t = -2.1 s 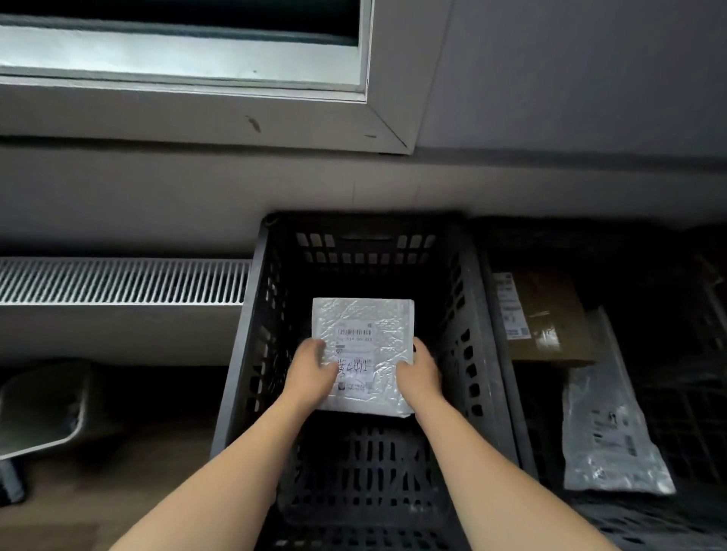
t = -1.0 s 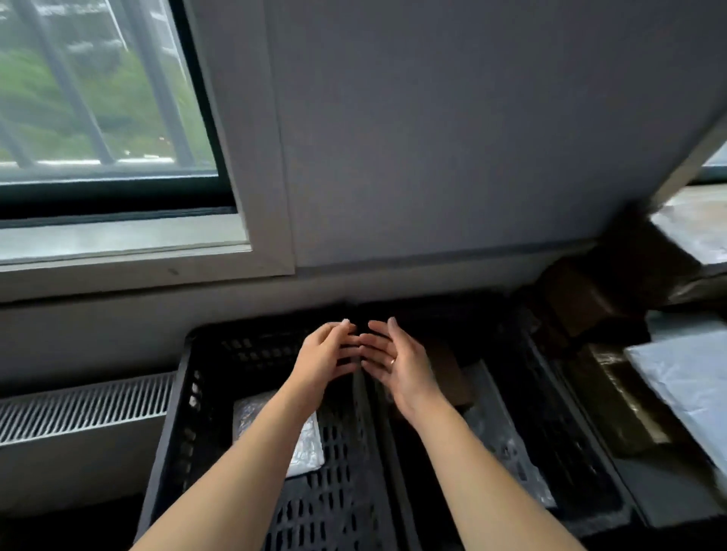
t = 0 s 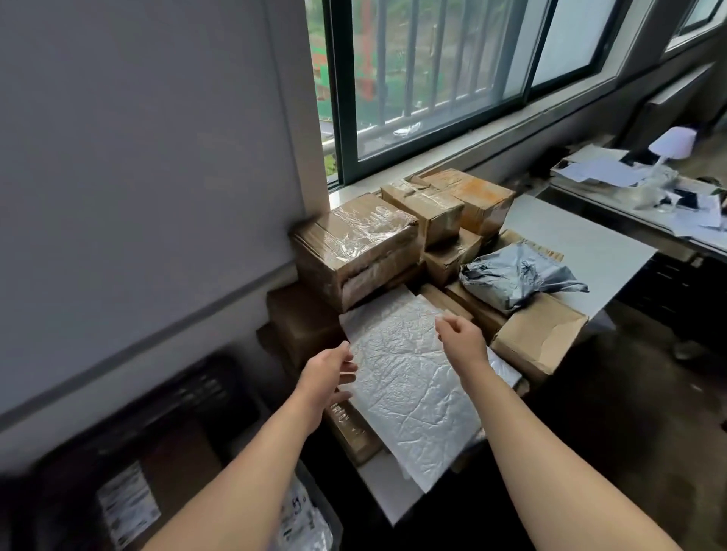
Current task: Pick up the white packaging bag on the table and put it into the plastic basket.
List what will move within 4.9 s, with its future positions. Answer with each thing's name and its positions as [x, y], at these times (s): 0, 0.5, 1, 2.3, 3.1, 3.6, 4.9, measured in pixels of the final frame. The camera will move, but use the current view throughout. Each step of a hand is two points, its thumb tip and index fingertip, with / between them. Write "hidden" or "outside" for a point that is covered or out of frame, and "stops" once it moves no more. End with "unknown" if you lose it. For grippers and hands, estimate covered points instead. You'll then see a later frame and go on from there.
large white padded mailer: [411, 390] [407, 391] [412, 381] outside outside outside outside
left hand: [345, 344]/[354, 359] [368, 364]/[369, 373] [346, 378]/[351, 386] unknown
right hand: [435, 320]/[431, 324] [433, 362]/[460, 335] [456, 328]/[462, 331] outside unknown

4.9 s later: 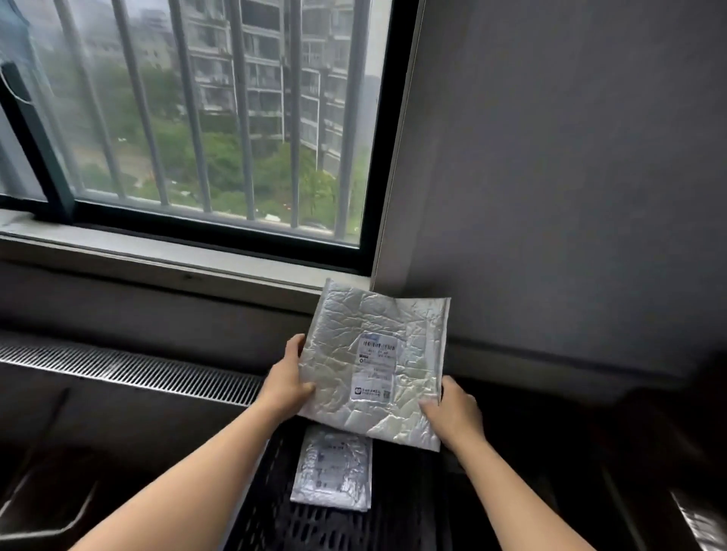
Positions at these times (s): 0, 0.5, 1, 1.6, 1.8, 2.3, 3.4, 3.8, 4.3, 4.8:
large white padded mailer: [375, 365] [348, 464] [342, 494] [344, 503] stops
white mailer with blue-marked label: outside outside outside outside outside outside outside outside outside [697, 301]
left hand: [311, 389]/[308, 342] [313, 476]/[307, 452] [308, 518]/[293, 507] [328, 519]/[320, 533] [332, 475]/[330, 487] [516, 432]/[517, 440] outside outside outside [663, 319]/[644, 291]
right hand: [419, 401]/[429, 394] [389, 491]/[383, 480] [375, 540]/[381, 525] [348, 546]/outside [351, 493]/[346, 502] [566, 463]/[539, 464] outside outside outside outside

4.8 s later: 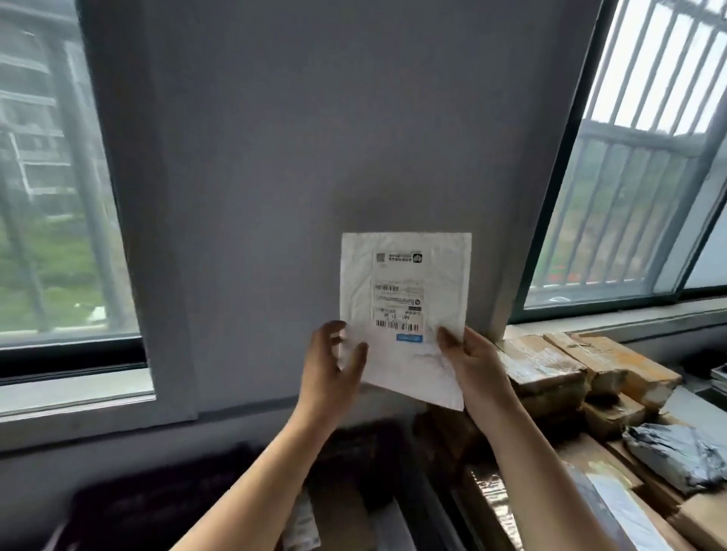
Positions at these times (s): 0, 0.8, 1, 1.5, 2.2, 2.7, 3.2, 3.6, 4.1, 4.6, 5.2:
white mailer with blue-marked label: [404, 316] [116, 322] [98, 327] [158, 290] [81, 410] [57, 395] [57, 512] outside outside outside outside
left hand: [364, 342]/[348, 322] [92, 344]/[74, 354] [60, 349]/[76, 350] [122, 349]/[118, 355] [111, 368]/[108, 366] [67, 359]/[62, 367] [68, 480]/[29, 485] outside outside outside outside
right hand: [436, 330]/[423, 327] [244, 333]/[242, 348] [239, 333]/[228, 346] [250, 321]/[247, 304] [184, 343]/[200, 338] [188, 342]/[202, 366] [193, 457]/[210, 440] outside/[187, 543] outside outside outside

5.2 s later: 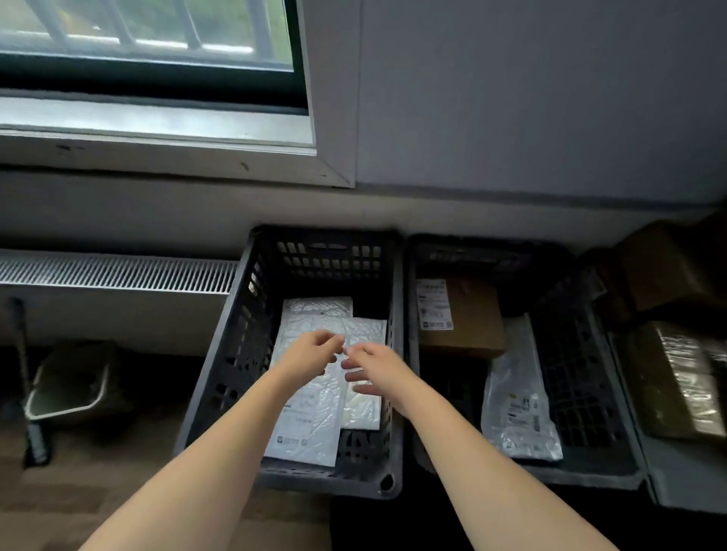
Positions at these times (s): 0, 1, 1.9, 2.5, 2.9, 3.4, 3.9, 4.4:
dark gray plastic mailer: hidden outside outside [523, 168] [397, 187] [335, 252] [308, 319] [318, 366]
left hand: [343, 336]/[346, 346] outside outside [455, 140]/[470, 139] [348, 161]/[362, 167] [318, 214]/[322, 224] [278, 285]/[255, 242] [298, 392]/[289, 390]
right hand: [348, 346]/[341, 351] outside outside [588, 195]/[561, 202] [484, 202]/[475, 204] [423, 230]/[469, 170] [352, 327]/[355, 335] [347, 402]/[345, 355]

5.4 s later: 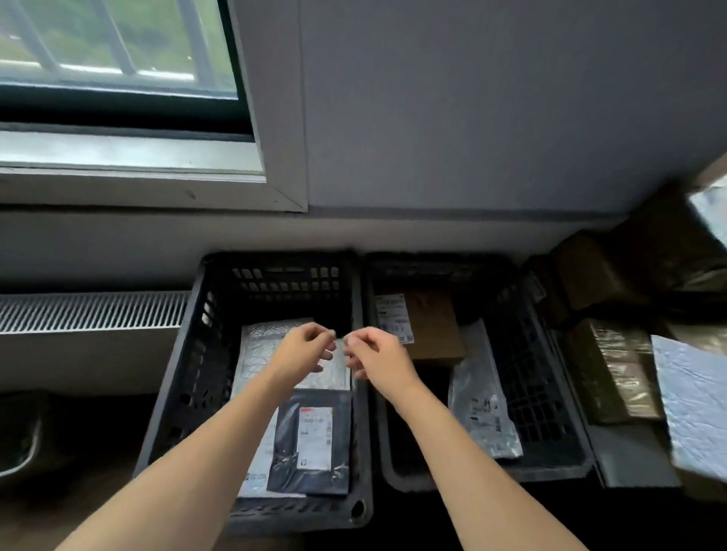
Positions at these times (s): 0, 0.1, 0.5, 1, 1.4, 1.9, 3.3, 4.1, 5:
white mailer marked 7396: [695, 407] [695, 407] [695, 407] outside outside outside outside [283, 316] [292, 386]
left hand: [331, 334]/[335, 341] [365, 316]/[371, 324] [603, 324]/[607, 345] [707, 383]/[687, 396] [708, 386]/[703, 387] [708, 243]/outside outside [214, 305]/[209, 292] [259, 388]/[258, 371]
right hand: [351, 341]/[343, 346] [402, 325]/[393, 329] [660, 356]/[656, 354] outside outside outside outside [341, 299]/[328, 295] [314, 382]/[331, 365]

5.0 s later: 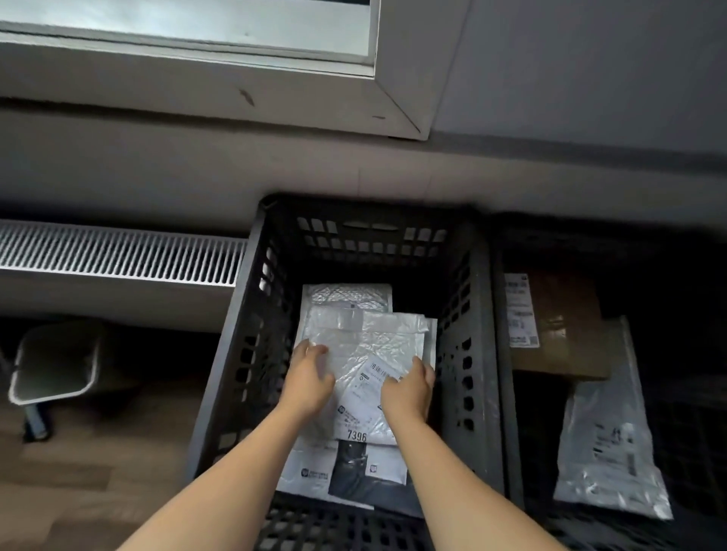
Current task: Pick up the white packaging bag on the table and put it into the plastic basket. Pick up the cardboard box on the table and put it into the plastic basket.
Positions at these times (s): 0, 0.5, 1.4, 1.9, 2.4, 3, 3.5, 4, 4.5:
white mailer marked 7396: [363, 373] [379, 334] [382, 337] [382, 337] hidden hidden hidden hidden hidden
left hand: [326, 374]/[325, 350] [341, 338]/[345, 311] [357, 352]/[357, 350] [625, 215]/[621, 245] unknown
right hand: [396, 379]/[417, 357] [407, 331]/[430, 316] [389, 367]/[375, 375] outside/[683, 276] unknown

